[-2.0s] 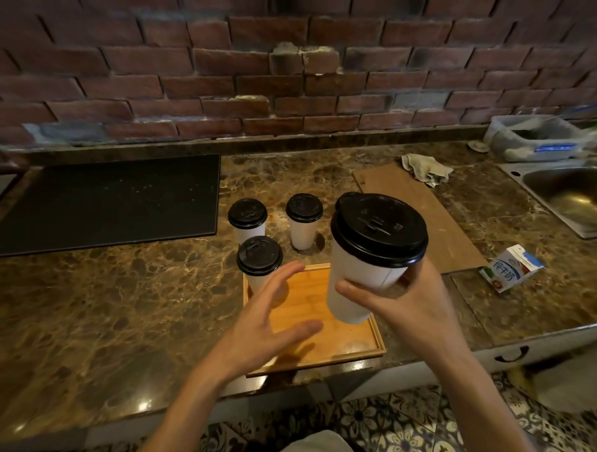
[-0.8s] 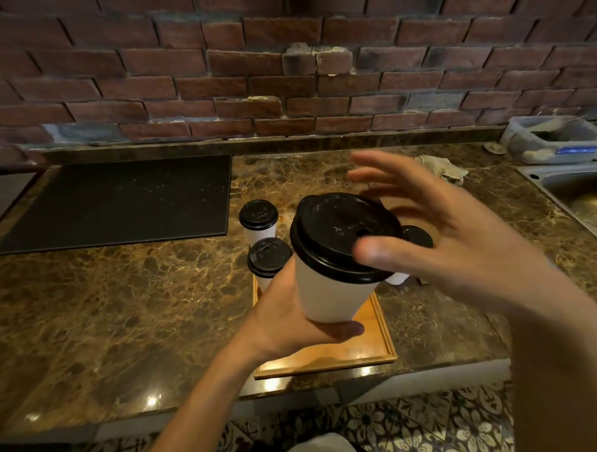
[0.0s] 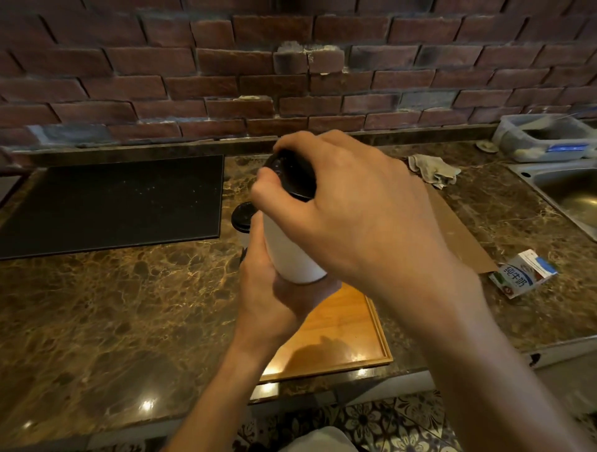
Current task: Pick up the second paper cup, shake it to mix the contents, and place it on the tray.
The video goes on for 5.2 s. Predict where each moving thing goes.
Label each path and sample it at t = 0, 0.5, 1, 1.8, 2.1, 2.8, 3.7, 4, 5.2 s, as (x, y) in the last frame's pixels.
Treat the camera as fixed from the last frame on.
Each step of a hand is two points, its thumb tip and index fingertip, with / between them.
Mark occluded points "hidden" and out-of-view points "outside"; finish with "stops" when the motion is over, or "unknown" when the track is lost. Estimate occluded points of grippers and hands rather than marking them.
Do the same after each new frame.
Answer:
white paper cup with black lid: (303, 228) (306, 207) (307, 228) (292, 235) (300, 216) (296, 212) (294, 223) (276, 215) (310, 238)
left hand: (346, 273)/(304, 210) (348, 253)/(303, 192) (344, 284)/(327, 218) (325, 304)/(318, 221) (340, 265)/(302, 191) (332, 265)/(307, 192) (325, 288)/(311, 204) (313, 274)/(287, 191) (333, 285)/(323, 249)
right hand: (256, 169)/(266, 145) (255, 149)/(259, 142) (270, 180)/(247, 161) (245, 182)/(216, 154) (242, 142)/(241, 147) (225, 118)/(225, 127) (291, 138)/(271, 41) (369, 193)/(360, 120) (277, 246)/(302, 206)

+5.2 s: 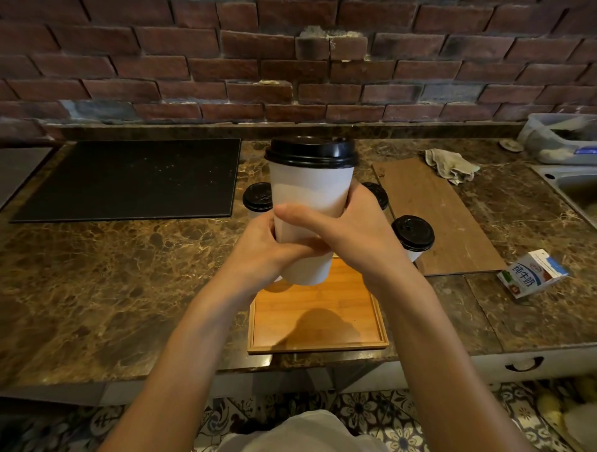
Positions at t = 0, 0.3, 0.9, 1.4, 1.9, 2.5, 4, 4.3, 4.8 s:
white paper cup with black lid: (311, 207) (311, 203) (307, 210) (305, 202) (309, 200) (311, 212) (315, 200) (312, 204) (313, 193)
left hand: (329, 253)/(322, 220) (326, 246)/(325, 218) (318, 259)/(329, 211) (322, 247)/(323, 215) (328, 250)/(320, 211) (315, 255)/(326, 217) (319, 253)/(334, 206) (319, 253)/(329, 209) (327, 243)/(322, 208)
right hand: (278, 210)/(307, 178) (280, 202)/(307, 175) (291, 210)/(288, 182) (278, 208)/(294, 177) (282, 206)/(302, 172) (301, 218)/(293, 189) (306, 216)/(296, 179) (301, 216)/(296, 183) (284, 207)/(309, 164)

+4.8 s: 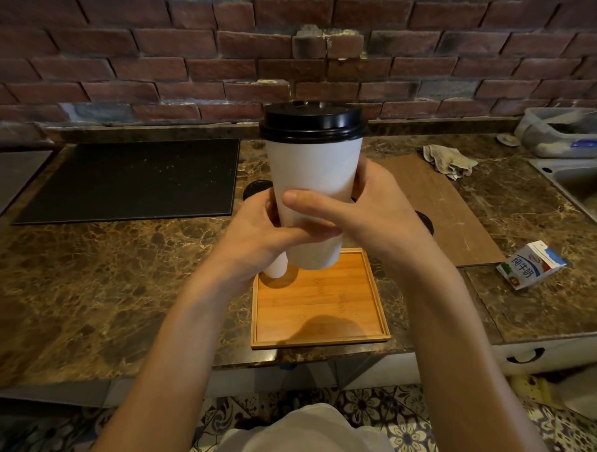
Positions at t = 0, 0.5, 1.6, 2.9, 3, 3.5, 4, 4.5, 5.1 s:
white paper cup with black lid: (313, 184) (319, 180) (318, 182) (329, 190) (329, 188) (325, 182) (329, 174) (319, 187) (314, 176)
left hand: (328, 232)/(322, 199) (331, 233)/(326, 195) (335, 235)/(324, 195) (342, 245)/(339, 194) (343, 245)/(337, 193) (341, 237)/(324, 194) (345, 231)/(334, 189) (335, 240)/(337, 188) (325, 231)/(317, 188)
right hand: (285, 197)/(309, 156) (294, 195)/(314, 157) (291, 189)/(320, 153) (319, 197)/(317, 163) (316, 194)/(316, 160) (293, 192)/(328, 153) (307, 180)/(326, 147) (316, 192)/(305, 161) (279, 195)/(317, 151)

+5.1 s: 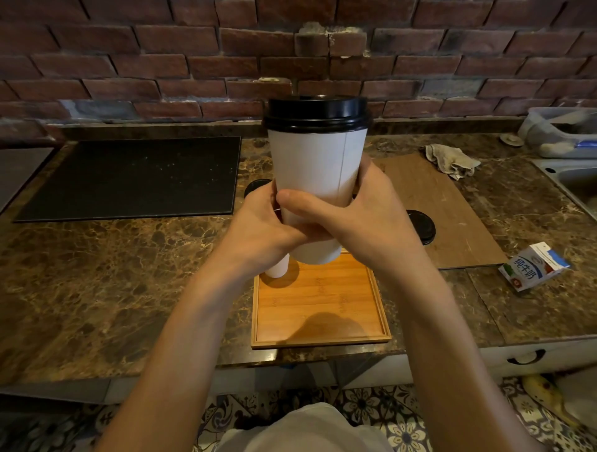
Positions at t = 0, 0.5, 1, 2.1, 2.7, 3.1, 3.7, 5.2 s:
left hand: (327, 232)/(319, 189) (333, 229)/(318, 185) (325, 233)/(332, 190) (338, 221)/(326, 177) (332, 227)/(335, 182) (340, 221)/(328, 173) (338, 215)/(321, 170) (331, 220)/(316, 180)
right hand: (281, 196)/(320, 151) (290, 186)/(318, 146) (309, 192)/(305, 160) (295, 175)/(322, 137) (317, 184)/(310, 155) (302, 178)/(314, 141) (295, 169)/(327, 126) (286, 173)/(325, 133)

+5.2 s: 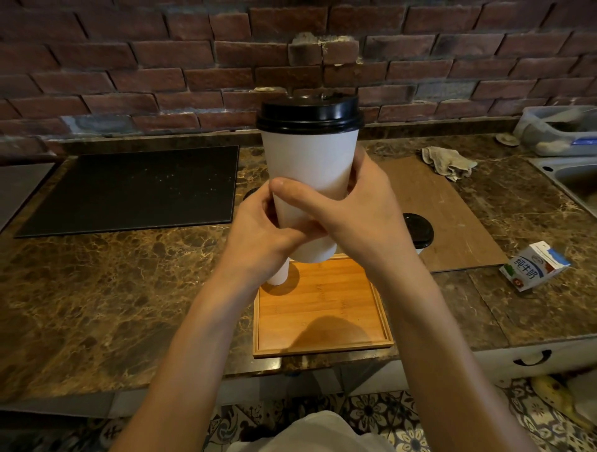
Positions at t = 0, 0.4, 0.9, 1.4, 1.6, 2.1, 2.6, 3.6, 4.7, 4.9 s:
left hand: (325, 227)/(308, 189) (328, 229)/(311, 181) (326, 234)/(326, 187) (329, 227)/(318, 182) (334, 229)/(313, 183) (332, 225)/(313, 181) (331, 226)/(328, 184) (328, 228)/(307, 189) (332, 226)/(328, 189) (332, 220)/(322, 184)
right hand: (277, 184)/(316, 143) (283, 181)/(314, 141) (304, 190)/(302, 161) (285, 187)/(303, 151) (280, 186)/(311, 148) (286, 179)/(318, 143) (306, 185)/(306, 158) (281, 190)/(318, 155) (303, 188)/(307, 159) (289, 182)/(312, 148)

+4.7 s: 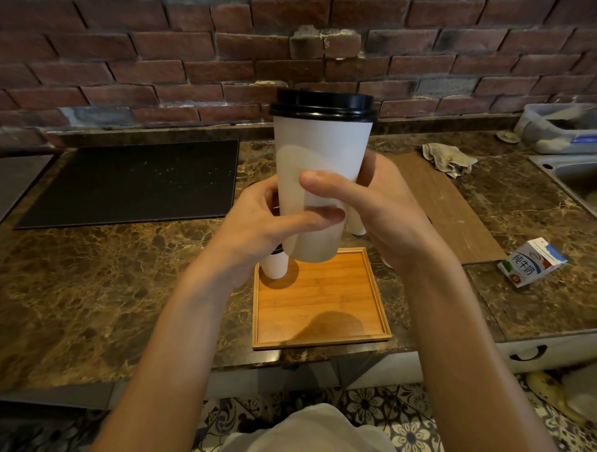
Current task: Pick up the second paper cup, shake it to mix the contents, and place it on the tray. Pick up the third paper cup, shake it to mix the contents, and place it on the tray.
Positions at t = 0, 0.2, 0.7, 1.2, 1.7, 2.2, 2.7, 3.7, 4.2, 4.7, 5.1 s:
white paper cup with black lid: (318, 173) (317, 168) (316, 170) (320, 168) (319, 177) (312, 173) (307, 165) (323, 279) (300, 292) (266, 296) (268, 297)
left hand: (333, 217)/(330, 181) (334, 211)/(323, 175) (329, 216)/(314, 182) (335, 212)/(328, 175) (333, 219)/(327, 183) (324, 220)/(310, 178) (317, 233)/(292, 162) (243, 310)/(229, 289) (242, 309)/(230, 289) (242, 309)/(228, 287) (246, 306)/(230, 287)
right hand: (305, 178)/(309, 150) (291, 173)/(314, 140) (282, 172)/(323, 139) (304, 174)/(312, 147) (306, 182)/(306, 154) (288, 178)/(316, 138) (288, 188)/(318, 128) (306, 298)/(328, 259) (280, 314)/(303, 269) (249, 321)/(272, 271) (299, 292)/(299, 252)

